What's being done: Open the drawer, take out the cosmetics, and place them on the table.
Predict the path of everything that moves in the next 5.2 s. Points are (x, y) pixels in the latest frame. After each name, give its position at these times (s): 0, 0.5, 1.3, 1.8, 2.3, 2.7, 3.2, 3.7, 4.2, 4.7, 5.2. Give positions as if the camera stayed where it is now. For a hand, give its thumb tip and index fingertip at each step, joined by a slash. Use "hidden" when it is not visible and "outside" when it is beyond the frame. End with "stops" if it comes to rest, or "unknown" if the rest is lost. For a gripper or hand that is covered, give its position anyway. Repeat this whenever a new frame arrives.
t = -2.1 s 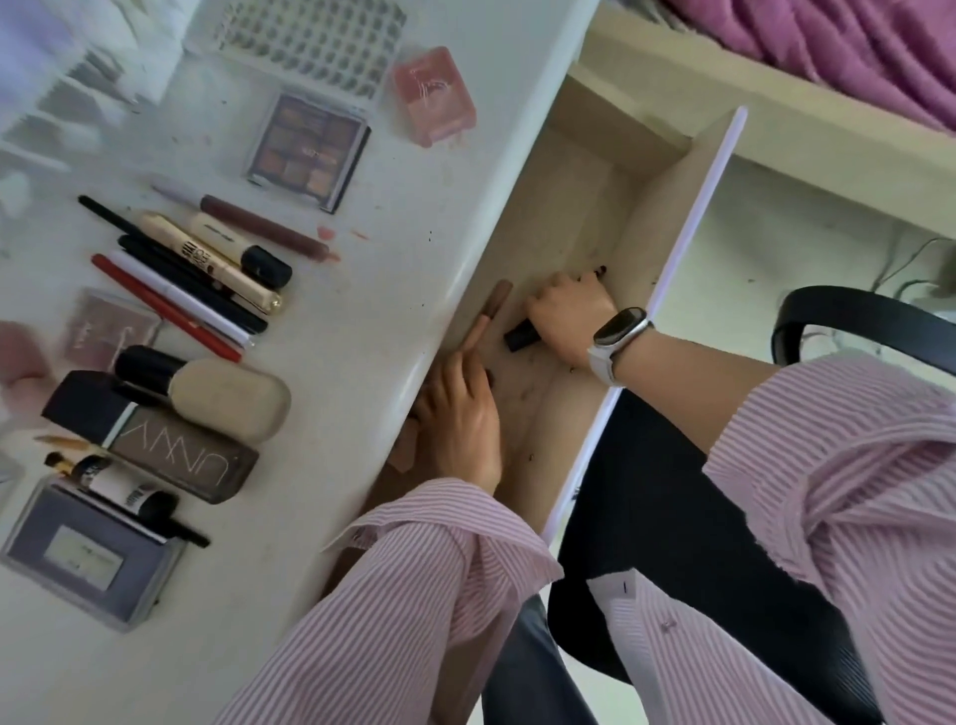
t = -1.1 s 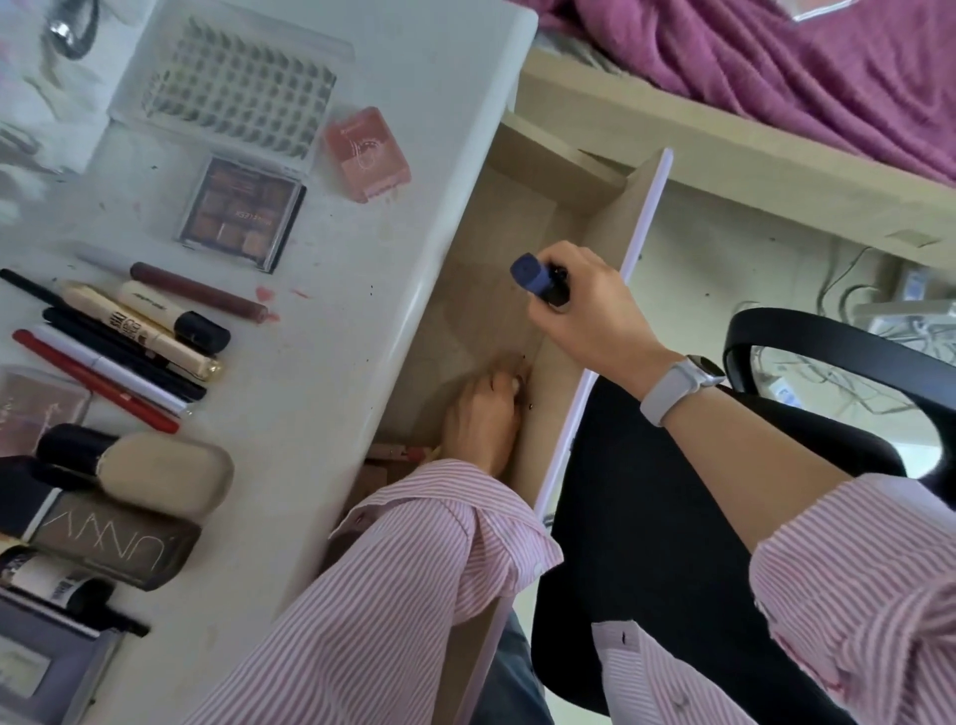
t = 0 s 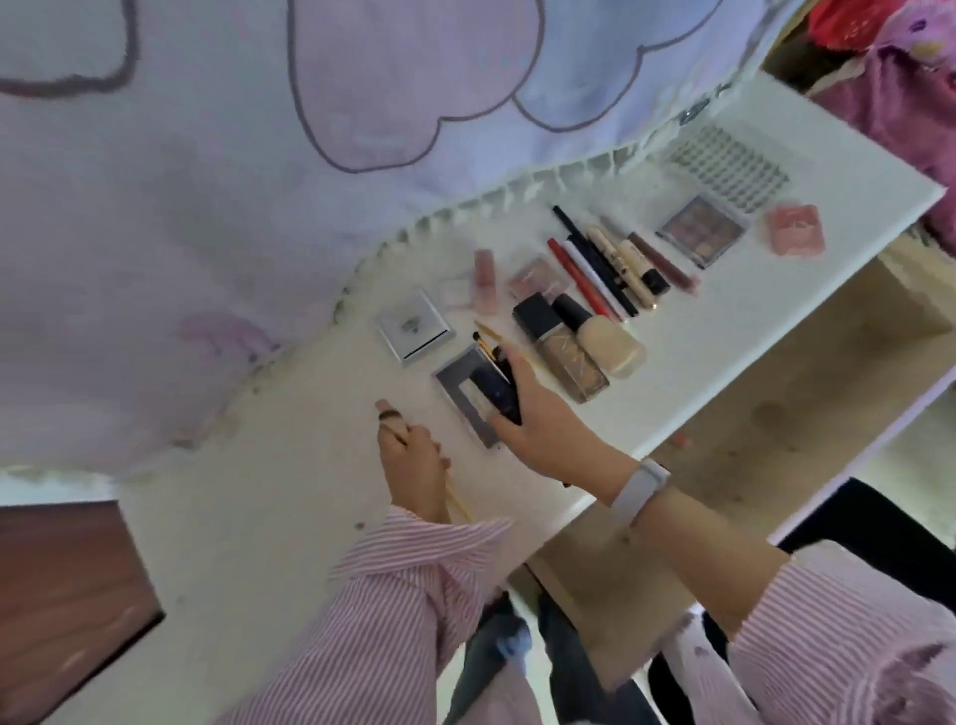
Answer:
navy blue cosmetic tube: (494, 392) (415, 391) (419, 379) stops
thin black makeup pencil: (502, 362) (430, 376) (449, 400) stops
tan concealer stick: (388, 413) (389, 399) (391, 376) stops
yellow makeup brush with gold ferrule: (442, 484) (431, 461) (411, 419) (439, 451) stops
peach squeeze tube: (629, 436) (629, 436) (629, 436) (629, 436) (629, 436) (624, 415) (675, 468) (415, 474) (404, 465) (418, 482) (418, 482)
slim pink cosmetic pen: (658, 423) (658, 423) (658, 423) (658, 423) (665, 408) (690, 401) (736, 444) (502, 461) (458, 453) stops
right hand: (483, 407)/(497, 335) (416, 434)/(407, 375) (560, 441)/(536, 427) (717, 470)/(704, 446) (692, 440)/(669, 393) (703, 429)/(690, 403) (740, 455)/(734, 460) (519, 470)/(519, 472) (523, 449)/(516, 439) (745, 449)/(750, 414) (764, 397)/(762, 351)

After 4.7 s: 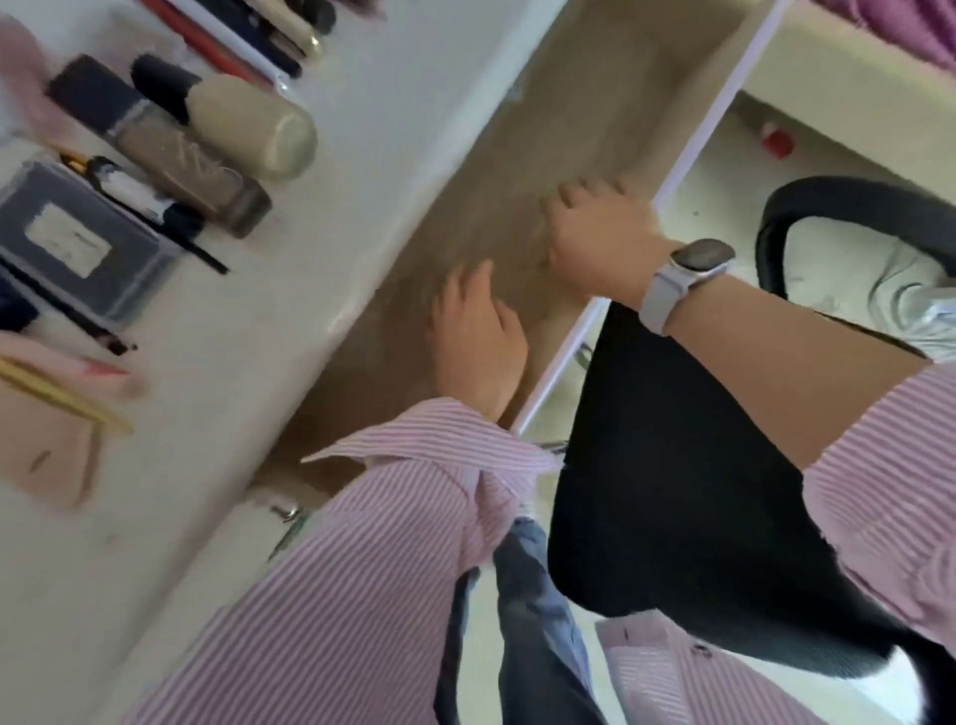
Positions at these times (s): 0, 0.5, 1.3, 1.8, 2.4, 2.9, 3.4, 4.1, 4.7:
wooden drawer with lilac front: (538, 217) (538, 217) (538, 217) (538, 217) (538, 217) (538, 217) (538, 217) (538, 217) (572, 245)
white oval bottle with pink cap: (458, 154) (458, 154) (505, 206) (533, 236) (245, 423) outside outside outside outside
small clear square case: (517, 87) (517, 87) (529, 117) (570, 151) (320, 337) outside outside outside outside
left hand: (491, 300)/(483, 253) (516, 230)/(482, 155) (510, 258)/(493, 199) (558, 264)/(533, 198) (269, 486)/(150, 419) outside outside (218, 473)/(192, 420) (491, 489)/(493, 462)
right hand: (553, 244)/(555, 201) (570, 175)/(557, 115) (543, 159)/(547, 106) (561, 161)/(592, 115) (313, 387)/(315, 295) outside outside (398, 328)/(380, 281) (589, 309)/(588, 307)

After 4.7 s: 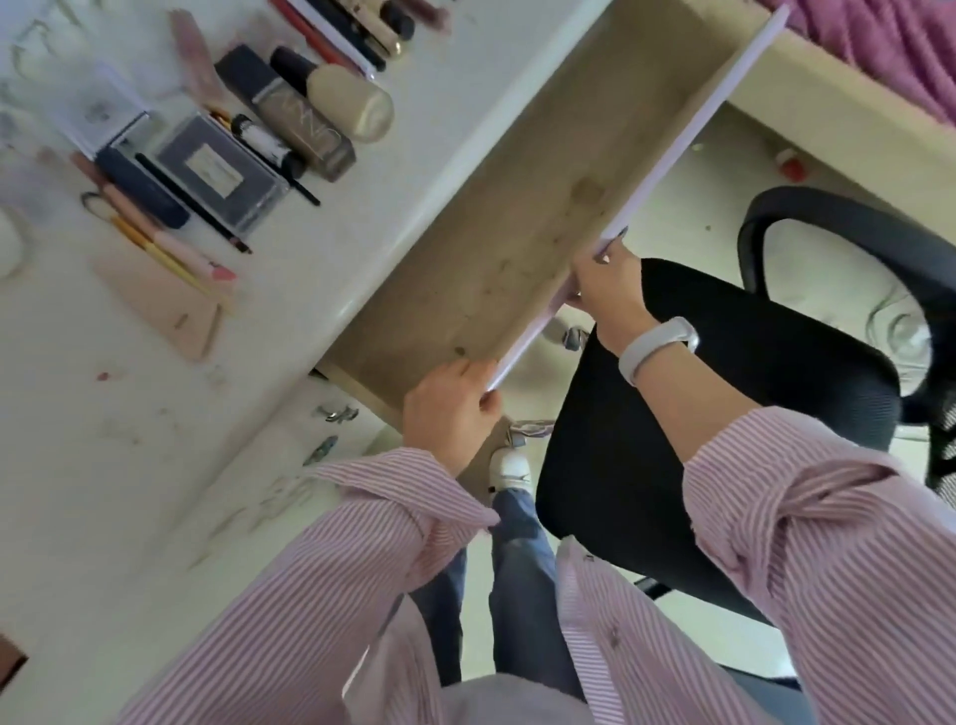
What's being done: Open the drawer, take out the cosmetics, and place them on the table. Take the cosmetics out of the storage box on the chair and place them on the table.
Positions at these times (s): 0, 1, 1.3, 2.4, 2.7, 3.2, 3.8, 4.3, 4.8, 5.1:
wooden drawer with lilac front: (568, 217) (506, 150) (499, 149) hidden hidden hidden hidden hidden hidden hidden
left hand: (485, 399)/(488, 379) (385, 309)/(359, 258) (422, 328)/(406, 281) outside outside outside unknown
right hand: (576, 267)/(576, 265) (507, 187)/(490, 159) (551, 284)/(549, 264) outside outside outside outside outside outside outside

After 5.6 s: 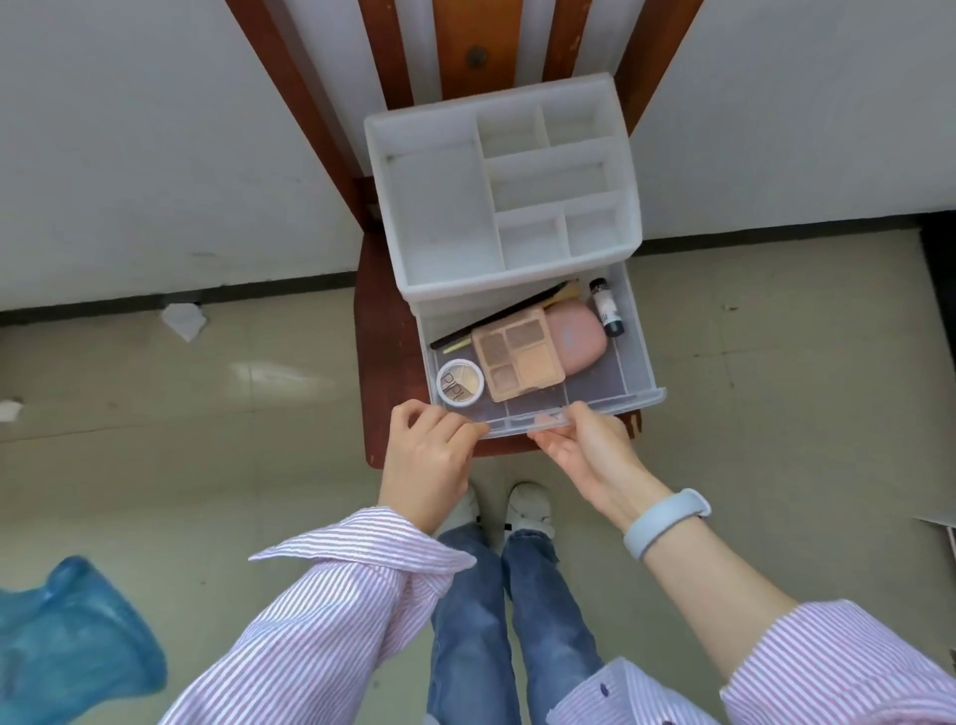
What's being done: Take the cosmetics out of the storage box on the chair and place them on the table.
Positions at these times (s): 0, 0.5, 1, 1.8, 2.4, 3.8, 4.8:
clear plastic drawer: (538, 356) (532, 409) (490, 387) stops
peach square makeup palette: (518, 354) (518, 354) (518, 354) (460, 390) (432, 396) (368, 430) (359, 423)
pink rounded compact: (577, 336) (577, 336) (577, 336) (506, 378) (423, 388) (350, 428) (337, 422)
small round white-rimmed pot: (460, 383) (460, 383) (460, 383) hidden hidden (419, 436) (353, 417)
pair of black and yellow makeup brushes: (503, 315) (503, 315) (503, 315) (503, 315) (466, 352) (415, 397) (494, 368)
small black bottle with white label: (606, 306) (606, 306) (606, 306) (606, 306) (606, 306) (606, 306) (521, 373)
left hand: (457, 436)/(475, 431) (456, 504)/(474, 498) (460, 455)/(455, 448) (462, 394)/(449, 386) (440, 388)/(425, 378) (369, 424)/(351, 408) (373, 418)/(361, 403)
right hand: (560, 414)/(549, 414) (552, 472)/(544, 468) (516, 434)/(516, 458) (527, 396)/(511, 360) (494, 367)/(486, 350) (425, 438)/(443, 423) (525, 397)/(533, 378)

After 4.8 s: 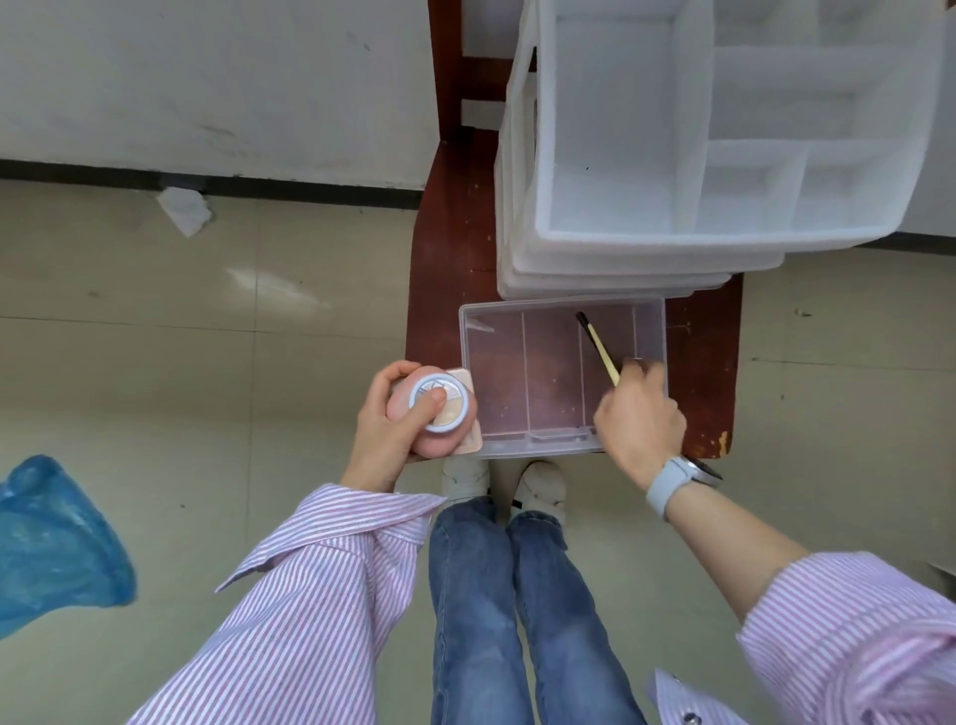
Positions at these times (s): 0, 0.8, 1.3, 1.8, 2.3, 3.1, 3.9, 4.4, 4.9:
clear plastic drawer: (565, 375) (565, 375) (576, 372) (657, 369) (707, 363) (737, 370) (746, 301) (749, 263) (791, 261)
peach square makeup palette: (456, 419) (458, 466) (500, 484) (562, 525) (581, 521) (576, 508) (546, 455) (575, 377) (722, 479)
pink rounded compact: (432, 416) (435, 454) (483, 463) (536, 498) (547, 491) (540, 472) (510, 429) (554, 351) (686, 428)
small round white-rimmed pot: (439, 402) (439, 440) (491, 447) (556, 492) (576, 489) (567, 464) (521, 412) (568, 327) (759, 415)
pair of black and yellow makeup brushes: (603, 354) (713, 425) (677, 451) (773, 460) (815, 464) (833, 437) (783, 359) (753, 336) (945, 486)
small black bottle with white label: (638, 368) (698, 441) (667, 444) (766, 461) (809, 465) (824, 432) (768, 373) (739, 350) (948, 532)
left hand: (442, 393)/(425, 368) (444, 436)/(438, 405) (500, 440)/(490, 388) (553, 480)/(548, 408) (564, 467)/(566, 392) (569, 446)/(562, 357) (512, 392)/(521, 339) (565, 310)/(556, 254) (694, 366)/(713, 354)
right hand: (619, 391)/(629, 368) (680, 429)/(676, 431) (646, 437)/(651, 443) (731, 451)/(748, 457) (773, 454)/(790, 465) (786, 428)/(796, 425) (765, 325)/(756, 317) (739, 295)/(736, 283) (916, 476)/(913, 445)

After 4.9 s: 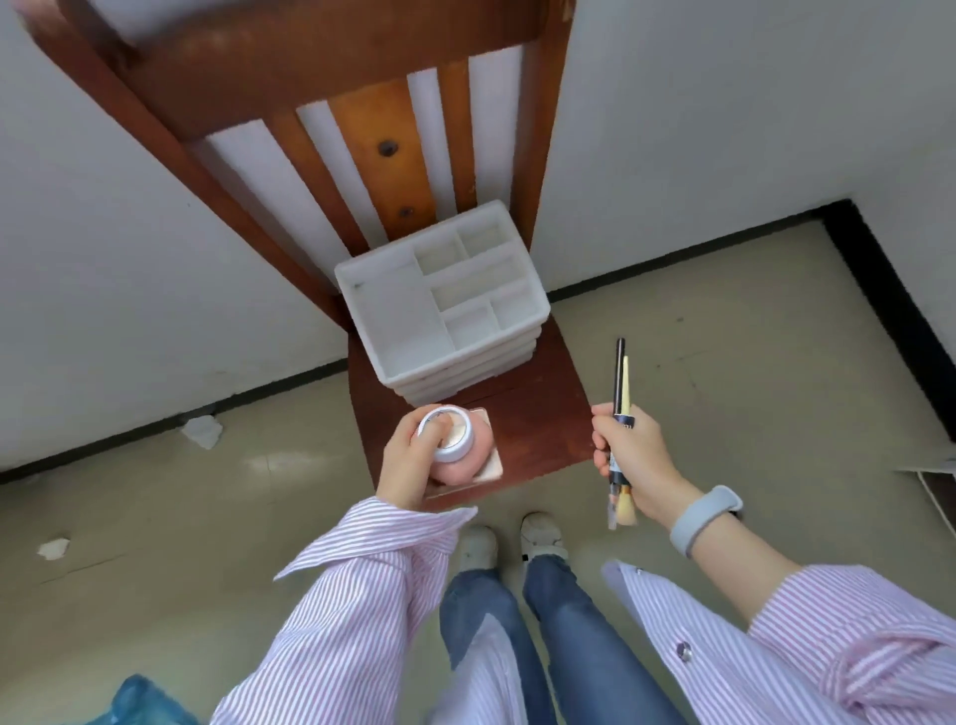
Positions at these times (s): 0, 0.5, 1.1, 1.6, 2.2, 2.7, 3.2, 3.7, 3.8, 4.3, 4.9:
peach square makeup palette: (475, 463) outside hidden hidden hidden hidden hidden hidden hidden hidden hidden
pink rounded compact: (460, 447) outside hidden hidden hidden hidden hidden hidden hidden hidden hidden
small round white-rimmed pot: (445, 433) outside hidden hidden hidden hidden hidden hidden hidden hidden hidden
pair of black and yellow makeup brushes: (620, 426) outside hidden hidden hidden hidden hidden hidden hidden hidden hidden
small black bottle with white label: (620, 448) outside hidden hidden hidden hidden hidden hidden hidden hidden hidden
left hand: (446, 419)/(453, 411) outside unknown
right hand: (597, 427)/(592, 412) outside unknown

